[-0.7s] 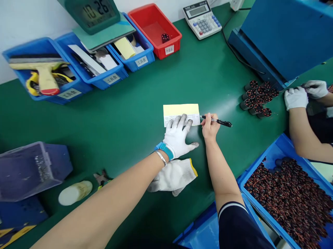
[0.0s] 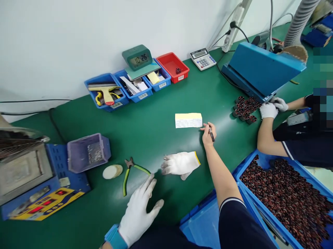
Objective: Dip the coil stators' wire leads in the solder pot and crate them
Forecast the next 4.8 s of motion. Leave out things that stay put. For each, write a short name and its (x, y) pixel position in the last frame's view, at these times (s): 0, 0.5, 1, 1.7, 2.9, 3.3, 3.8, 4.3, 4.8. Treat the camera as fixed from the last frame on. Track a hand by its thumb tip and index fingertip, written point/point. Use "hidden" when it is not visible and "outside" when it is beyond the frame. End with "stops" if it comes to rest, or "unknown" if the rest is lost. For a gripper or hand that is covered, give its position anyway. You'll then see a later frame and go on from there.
black pen: (211, 133) (155, 203) (141, 215) hidden (185, 148) (193, 142) (192, 139) (194, 141) (203, 132)
left hand: (158, 198)/(154, 178) (152, 211)/(158, 195) outside/(146, 227) outside (135, 227)/(140, 202) (133, 225)/(139, 204) (134, 225)/(140, 205) (141, 219)/(142, 203) (183, 138)/(183, 126)
right hand: (207, 126)/(207, 123) (160, 201)/(156, 183) (135, 217)/(142, 195) (112, 248)/(124, 217) (186, 163)/(187, 157) (196, 151)/(195, 146) (196, 149)/(195, 144) (197, 148)/(197, 145) (211, 138)/(211, 137)

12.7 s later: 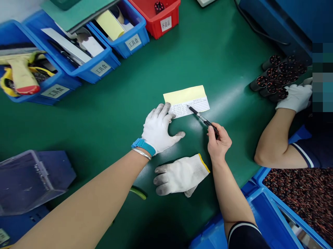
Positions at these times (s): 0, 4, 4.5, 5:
left hand: (182, 133)/(176, 118) outside outside outside

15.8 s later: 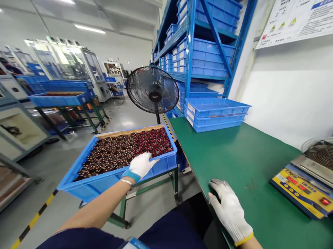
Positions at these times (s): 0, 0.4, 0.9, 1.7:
white work glove with yellow cuff: (229, 210) (228, 206) (202, 199) (184, 173)
blue crate of red and copper coil stators: (124, 156) (113, 168) (116, 179) (133, 179)
left hand: (158, 158)/(151, 160) (147, 180)/(138, 183) (152, 198)/(141, 201) (163, 194)/(149, 194)
right hand: (211, 193)/(210, 184) (210, 192)/(209, 181) (184, 198)/(182, 179) (176, 182)/(173, 181)

